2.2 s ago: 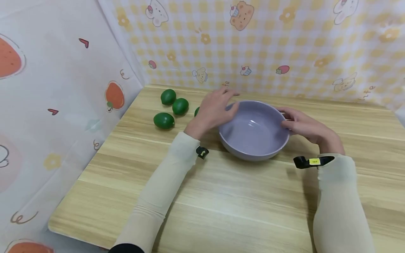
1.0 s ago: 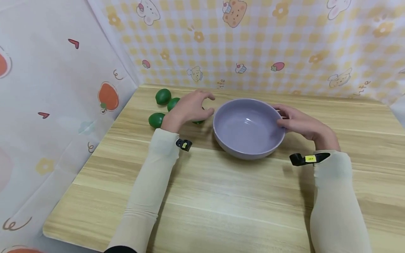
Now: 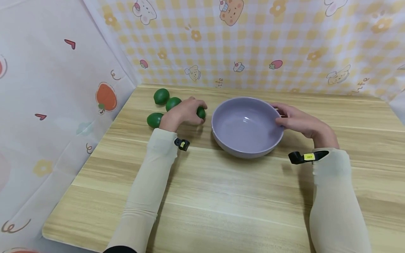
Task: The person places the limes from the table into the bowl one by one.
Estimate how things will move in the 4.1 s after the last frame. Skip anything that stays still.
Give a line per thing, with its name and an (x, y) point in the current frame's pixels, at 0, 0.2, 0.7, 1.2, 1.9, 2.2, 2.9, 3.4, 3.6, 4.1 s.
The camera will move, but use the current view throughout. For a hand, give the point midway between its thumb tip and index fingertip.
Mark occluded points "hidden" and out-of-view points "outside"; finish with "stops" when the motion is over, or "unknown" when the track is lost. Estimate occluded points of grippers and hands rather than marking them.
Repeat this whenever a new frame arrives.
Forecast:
green lime: (197, 114) (198, 113) (199, 113) (199, 108) (201, 100) (201, 96) (209, 95) (214, 95) (217, 96) (223, 97)
left hand: (203, 114) (202, 114) (203, 113) (203, 110) (204, 98) (205, 95) (212, 94) (218, 93) (220, 93) (227, 95)

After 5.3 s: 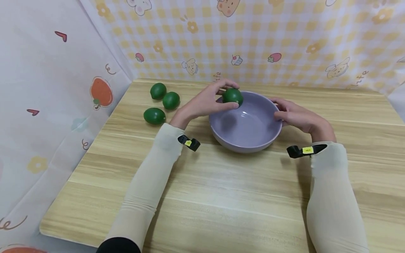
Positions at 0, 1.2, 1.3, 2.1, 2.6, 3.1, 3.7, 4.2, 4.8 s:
green lime: (232, 98) (232, 101) (232, 101) (236, 120) stops
left hand: (237, 96) (238, 103) (238, 104) (239, 103) (238, 102) (232, 97) (221, 89) (213, 87) (204, 87)

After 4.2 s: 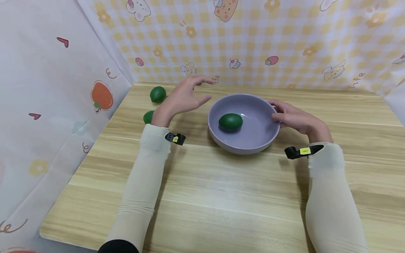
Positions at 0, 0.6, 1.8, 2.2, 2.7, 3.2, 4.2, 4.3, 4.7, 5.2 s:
left hand: (211, 89) (202, 90) (191, 97) (186, 97) (183, 100) (180, 103) (177, 102) stops

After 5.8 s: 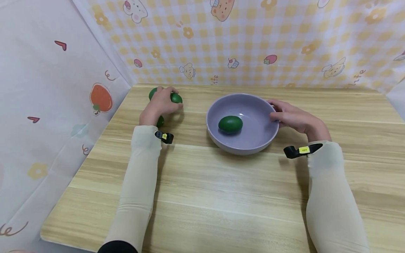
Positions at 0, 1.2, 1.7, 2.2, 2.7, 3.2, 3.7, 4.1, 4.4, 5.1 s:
green lime: (175, 99) (185, 93) (189, 92) (196, 90) (199, 88) (207, 91) (211, 94) (212, 97) (215, 97) (218, 100)
left hand: (177, 98) (188, 89) (191, 88) (198, 86) (204, 83) (215, 87) (221, 90) (224, 92) (225, 93) (230, 97)

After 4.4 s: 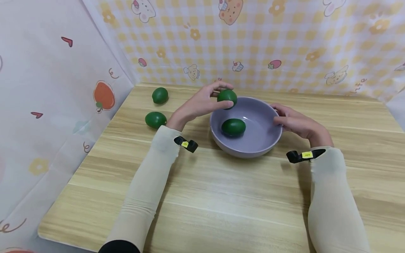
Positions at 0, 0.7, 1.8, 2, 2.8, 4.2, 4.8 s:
green lime: (227, 99) (230, 101) (232, 105) (231, 106) (254, 130) stops
left hand: (231, 96) (235, 99) (237, 107) (238, 108) (239, 102) (231, 100) (225, 95)

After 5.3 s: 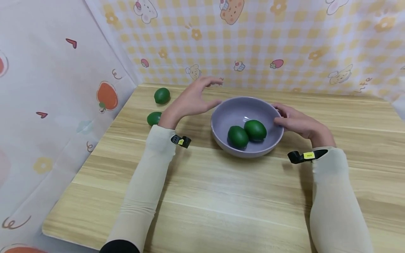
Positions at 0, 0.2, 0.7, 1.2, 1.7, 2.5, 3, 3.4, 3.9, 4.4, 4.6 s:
left hand: (220, 91) (218, 90) (212, 88) (207, 87) (201, 85) (196, 84) (189, 84) (183, 85) (176, 85) unknown

